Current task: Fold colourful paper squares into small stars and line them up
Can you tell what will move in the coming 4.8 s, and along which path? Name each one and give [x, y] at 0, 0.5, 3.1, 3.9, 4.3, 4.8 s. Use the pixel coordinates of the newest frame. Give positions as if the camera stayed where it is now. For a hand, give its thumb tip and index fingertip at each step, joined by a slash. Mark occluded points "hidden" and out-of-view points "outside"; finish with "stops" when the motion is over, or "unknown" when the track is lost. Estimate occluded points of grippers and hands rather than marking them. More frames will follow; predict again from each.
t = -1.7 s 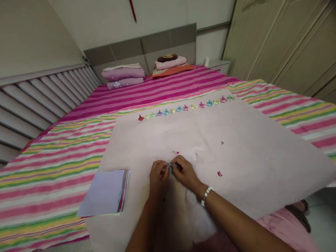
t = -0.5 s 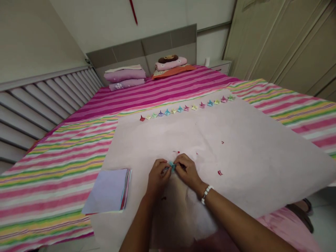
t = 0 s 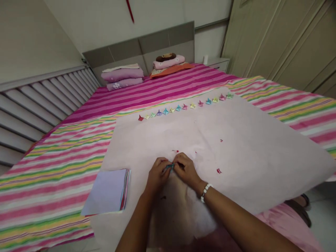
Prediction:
light blue folded paper star: [172, 166] [173, 166] [133, 122] stops
lavender paper square: [107, 190] [107, 190] [107, 190] [107, 190] [106, 193] [101, 194]
left hand: [170, 167]/[174, 164] [169, 166]/[173, 165] [128, 122]/[126, 122] [118, 198]/[117, 190] [123, 191]/[116, 186] [116, 193]/[115, 189]

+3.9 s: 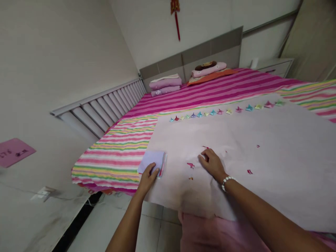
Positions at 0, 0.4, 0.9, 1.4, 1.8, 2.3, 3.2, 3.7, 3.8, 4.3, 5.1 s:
lavender paper square: [152, 161] [151, 161] [149, 160] [129, 152] [182, 171] [275, 239] [255, 216] [233, 210] [237, 215] [228, 205] [241, 221]
left hand: [157, 168]/[156, 164] [160, 166]/[155, 162] [156, 165]/[155, 163] [128, 156]/[127, 158] [165, 167]/[164, 164] [248, 219]/[241, 222] [218, 189]/[226, 186] [224, 196]/[225, 195] [227, 200]/[231, 201] [231, 207]/[236, 206] [228, 208]/[221, 199]
right hand: [200, 155]/[201, 157] [200, 155]/[202, 157] [200, 155]/[202, 158] [197, 154]/[201, 157] [213, 159]/[210, 161] [270, 220]/[254, 200] [266, 210]/[267, 211] [254, 241]/[253, 204] [255, 234]/[246, 218] [248, 221]/[251, 228] [239, 212]/[231, 199]

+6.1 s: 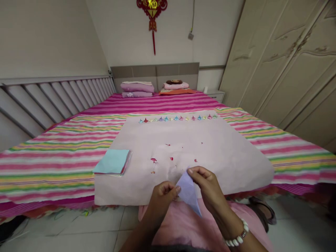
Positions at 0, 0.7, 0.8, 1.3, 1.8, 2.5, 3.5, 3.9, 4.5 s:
lavender paper square: [188, 191] [186, 193] [187, 195] [187, 198] [189, 194] [183, 195] [180, 192] [177, 190] [186, 194]
left hand: [181, 186]/[177, 194] [177, 185]/[175, 195] [178, 187]/[176, 197] [179, 190]/[174, 200] [181, 187]/[178, 196] [182, 194]/[183, 181] [177, 191]/[180, 180] [178, 191]/[178, 179] [181, 184]/[180, 175]
right hand: [189, 169]/[190, 175] [192, 175]/[189, 185] [191, 175]/[190, 186] [190, 177]/[190, 187] [188, 188]/[185, 180] [186, 190]/[177, 185] [185, 189]/[178, 184] [184, 192]/[176, 185] [185, 186]/[184, 183]

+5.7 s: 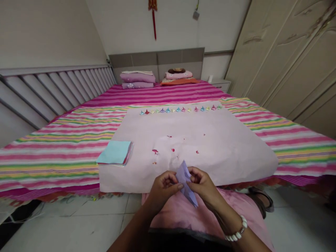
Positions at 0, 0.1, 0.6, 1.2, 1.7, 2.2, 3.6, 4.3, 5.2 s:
lavender paper square: [185, 182] [184, 183] [185, 188] [181, 183] [180, 178] [181, 180] [173, 173] [182, 179] [182, 179]
left hand: [183, 185]/[176, 184] [183, 185]/[174, 182] [181, 196]/[186, 189] [182, 192]/[178, 194] [180, 182]/[173, 184] [186, 192]/[181, 182] [180, 188]/[178, 179] [178, 182]/[172, 162] [176, 172]/[177, 167]
right hand: [184, 183]/[183, 175] [183, 183]/[181, 174] [182, 187]/[179, 177] [185, 183]/[181, 182] [187, 186]/[184, 165] [186, 184]/[189, 184] [188, 181]/[185, 169] [189, 173]/[189, 173] [188, 186]/[191, 161]

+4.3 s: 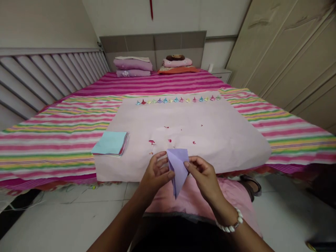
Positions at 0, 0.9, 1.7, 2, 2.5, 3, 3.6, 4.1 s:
lavender paper square: [178, 169] [178, 168] [178, 174] [179, 163] [180, 166] [178, 169] [173, 179] [174, 183]
left hand: [173, 171]/[168, 152] [172, 162]/[173, 157] [178, 167]/[176, 168] [175, 165]/[176, 167] [176, 173]/[176, 176] [176, 168]/[174, 161] [172, 164]/[174, 169] [173, 166]/[176, 170]
right hand: [185, 162]/[185, 163] [184, 175]/[187, 151] [184, 181]/[179, 176] [183, 171]/[187, 172] [179, 173]/[179, 169] [177, 168]/[186, 178] [180, 160]/[180, 173] [177, 163]/[179, 171]

